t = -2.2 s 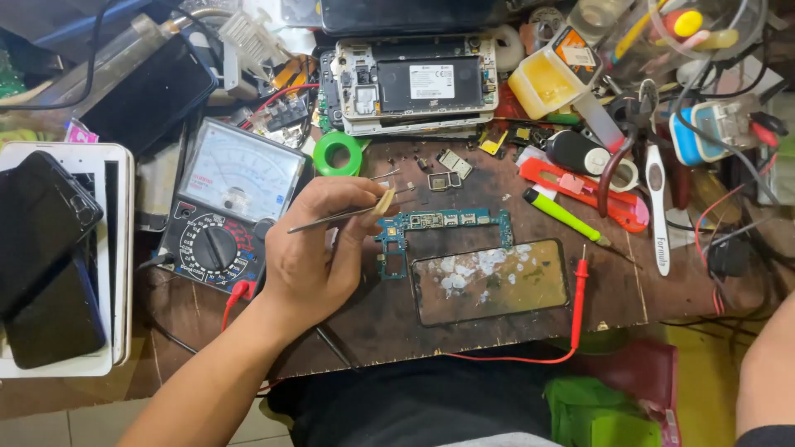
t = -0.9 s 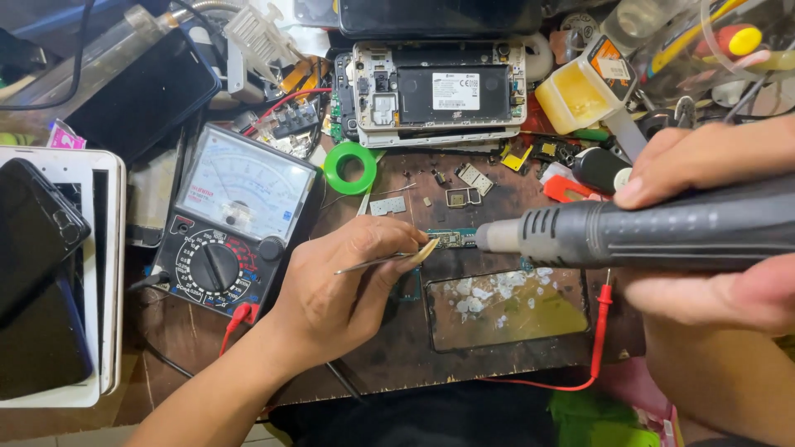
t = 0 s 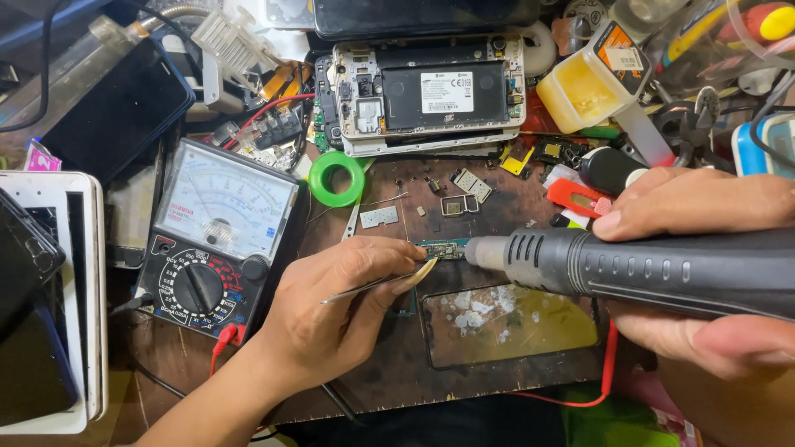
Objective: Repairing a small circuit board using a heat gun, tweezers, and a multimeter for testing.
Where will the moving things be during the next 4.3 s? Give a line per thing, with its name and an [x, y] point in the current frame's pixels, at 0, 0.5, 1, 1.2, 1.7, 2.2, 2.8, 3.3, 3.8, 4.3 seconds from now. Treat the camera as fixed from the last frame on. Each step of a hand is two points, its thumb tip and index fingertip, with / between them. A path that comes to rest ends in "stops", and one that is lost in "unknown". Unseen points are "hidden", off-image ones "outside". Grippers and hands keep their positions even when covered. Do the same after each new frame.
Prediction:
right hand: [771, 334]/[644, 248] [780, 347]/[680, 202] [775, 347]/[748, 167] [780, 362]/[668, 196] [775, 362]/[663, 212] [761, 356]/[641, 211] [762, 348]/[686, 200] [761, 348]/[675, 199] [760, 347]/[700, 195] [762, 350]/[714, 182]

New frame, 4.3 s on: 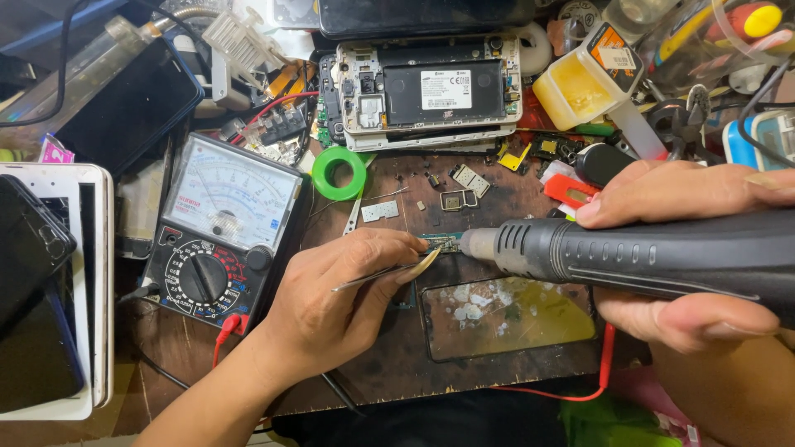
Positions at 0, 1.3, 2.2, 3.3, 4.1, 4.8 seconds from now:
right hand: [749, 325]/[704, 170] [746, 327]/[610, 229] [696, 280]/[590, 199] [730, 304]/[605, 218] [691, 295]/[671, 292] [540, 178]/[530, 168]

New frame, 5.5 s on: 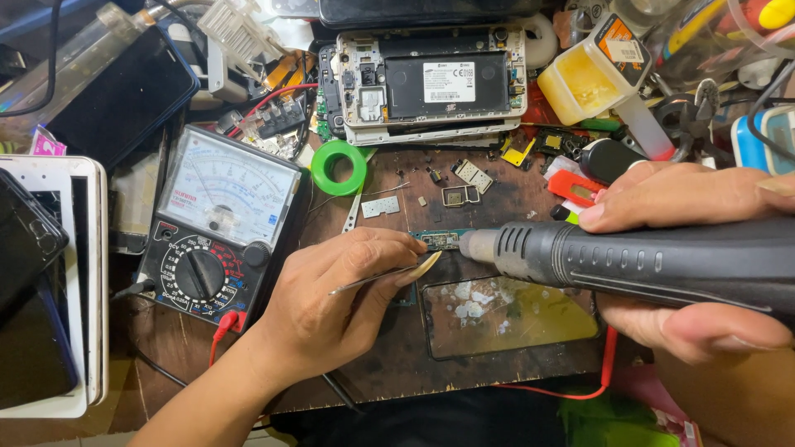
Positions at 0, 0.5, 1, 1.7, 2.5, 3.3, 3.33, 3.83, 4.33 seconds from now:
right hand: [554, 189]/[539, 173] [670, 243]/[602, 194] [746, 317]/[621, 228] [760, 331]/[617, 230] [771, 339]/[620, 234] [769, 339]/[621, 234] [769, 339]/[622, 234] [766, 339]/[621, 242] [765, 337]/[621, 232]

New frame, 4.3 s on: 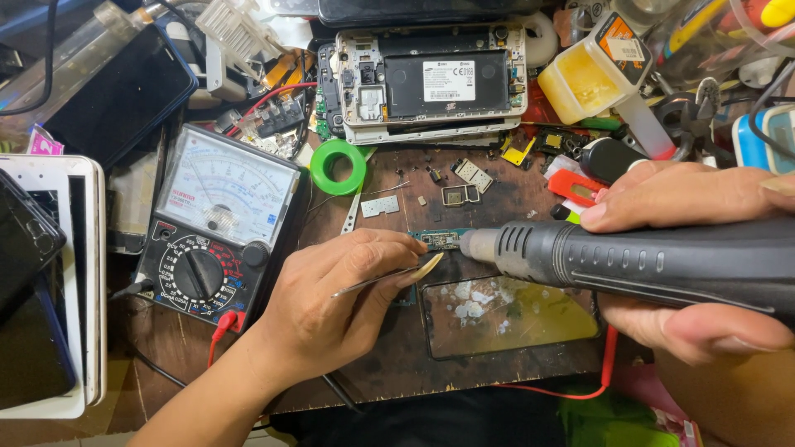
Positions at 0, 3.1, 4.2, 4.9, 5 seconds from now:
thin metal tweezers: [378, 278] [320, 371] [565, 287] [616, 232] [620, 236]
left hand: [405, 271]/[409, 261] [360, 305]/[393, 305] [477, 442]/[511, 374] [286, 410]/[330, 360] [291, 404]/[328, 356]
right hand: [764, 333]/[619, 229] outside [642, 327]/[613, 305] [658, 240]/[669, 253] [655, 246]/[661, 251]

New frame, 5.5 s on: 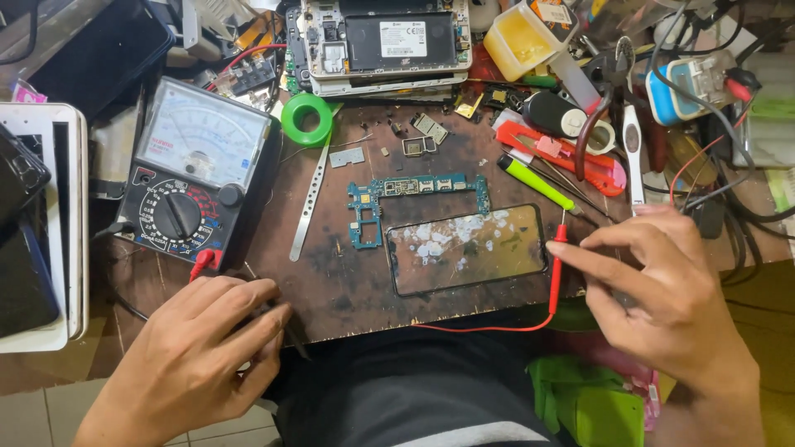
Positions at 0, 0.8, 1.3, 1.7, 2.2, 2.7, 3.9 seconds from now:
red multimeter probe: [558, 263] [607, 266] [484, 196] [473, 183] [474, 189] stops
black multimeter probe: [276, 310] [265, 269] [307, 180] [325, 182] [327, 192] [337, 192] [339, 193]
left hand: [274, 334]/[284, 313] [276, 259]/[292, 247] [325, 171]/[342, 164] [349, 180]/[353, 169] [359, 194]/[345, 184] [369, 189]/[364, 180] [368, 191]/[366, 182]
right hand: [594, 270]/[559, 250] [616, 309]/[620, 274] [454, 199]/[439, 177] [442, 182]/[434, 168] [441, 186]/[434, 179] stops

